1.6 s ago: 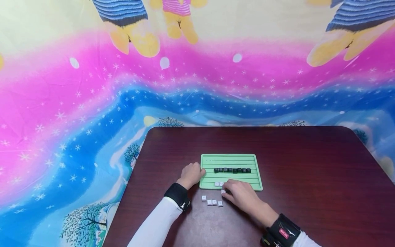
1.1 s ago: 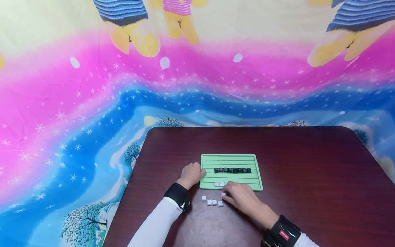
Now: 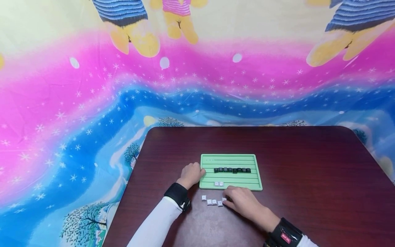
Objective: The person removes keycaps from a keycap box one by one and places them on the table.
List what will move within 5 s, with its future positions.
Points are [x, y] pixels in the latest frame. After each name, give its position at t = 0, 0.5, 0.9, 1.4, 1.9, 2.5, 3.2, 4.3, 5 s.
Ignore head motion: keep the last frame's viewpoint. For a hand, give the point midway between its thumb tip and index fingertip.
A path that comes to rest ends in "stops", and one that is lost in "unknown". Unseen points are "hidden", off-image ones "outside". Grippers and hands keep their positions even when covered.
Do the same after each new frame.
right hand: [225, 200] [225, 202] [225, 203] [226, 204] [226, 204] [224, 201] [224, 196] [225, 187] [224, 184]

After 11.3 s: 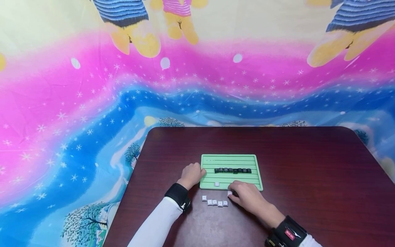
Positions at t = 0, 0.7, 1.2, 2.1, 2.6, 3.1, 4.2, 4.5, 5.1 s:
white keycap: [230, 193] [231, 197] [232, 200] [231, 201] stops
right hand: [231, 194] [232, 197] [232, 201] [232, 203] [232, 204] [231, 203] [228, 196] [225, 194] [223, 191]

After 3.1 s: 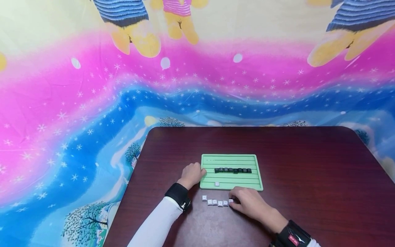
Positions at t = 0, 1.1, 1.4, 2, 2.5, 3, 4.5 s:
right hand: [231, 203] [228, 196] [225, 194] [223, 191] [223, 189] [221, 186] [218, 183]

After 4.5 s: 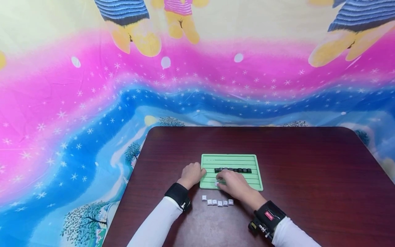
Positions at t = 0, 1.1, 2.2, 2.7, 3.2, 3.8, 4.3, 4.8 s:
white keycap: [217, 184] [216, 183] [217, 183] [218, 183] [220, 183] [223, 183] [224, 183] [226, 183]
right hand: [218, 183] [218, 185] [217, 184] [219, 184] [222, 184] [224, 184] [225, 184] [227, 184]

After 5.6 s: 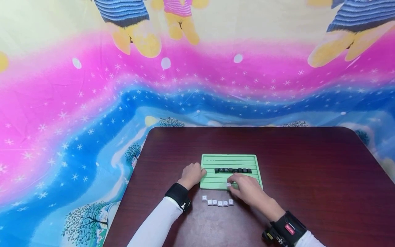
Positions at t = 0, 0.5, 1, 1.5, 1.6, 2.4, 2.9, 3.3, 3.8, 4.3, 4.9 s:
white keycap: [228, 185] [230, 185] [231, 187] [234, 190] [235, 190] [238, 198] [237, 200] stops
right hand: [230, 186] [232, 186] [234, 188] [236, 191] [237, 192] [239, 198] [239, 202] [239, 203] [239, 204] [239, 203] [241, 196]

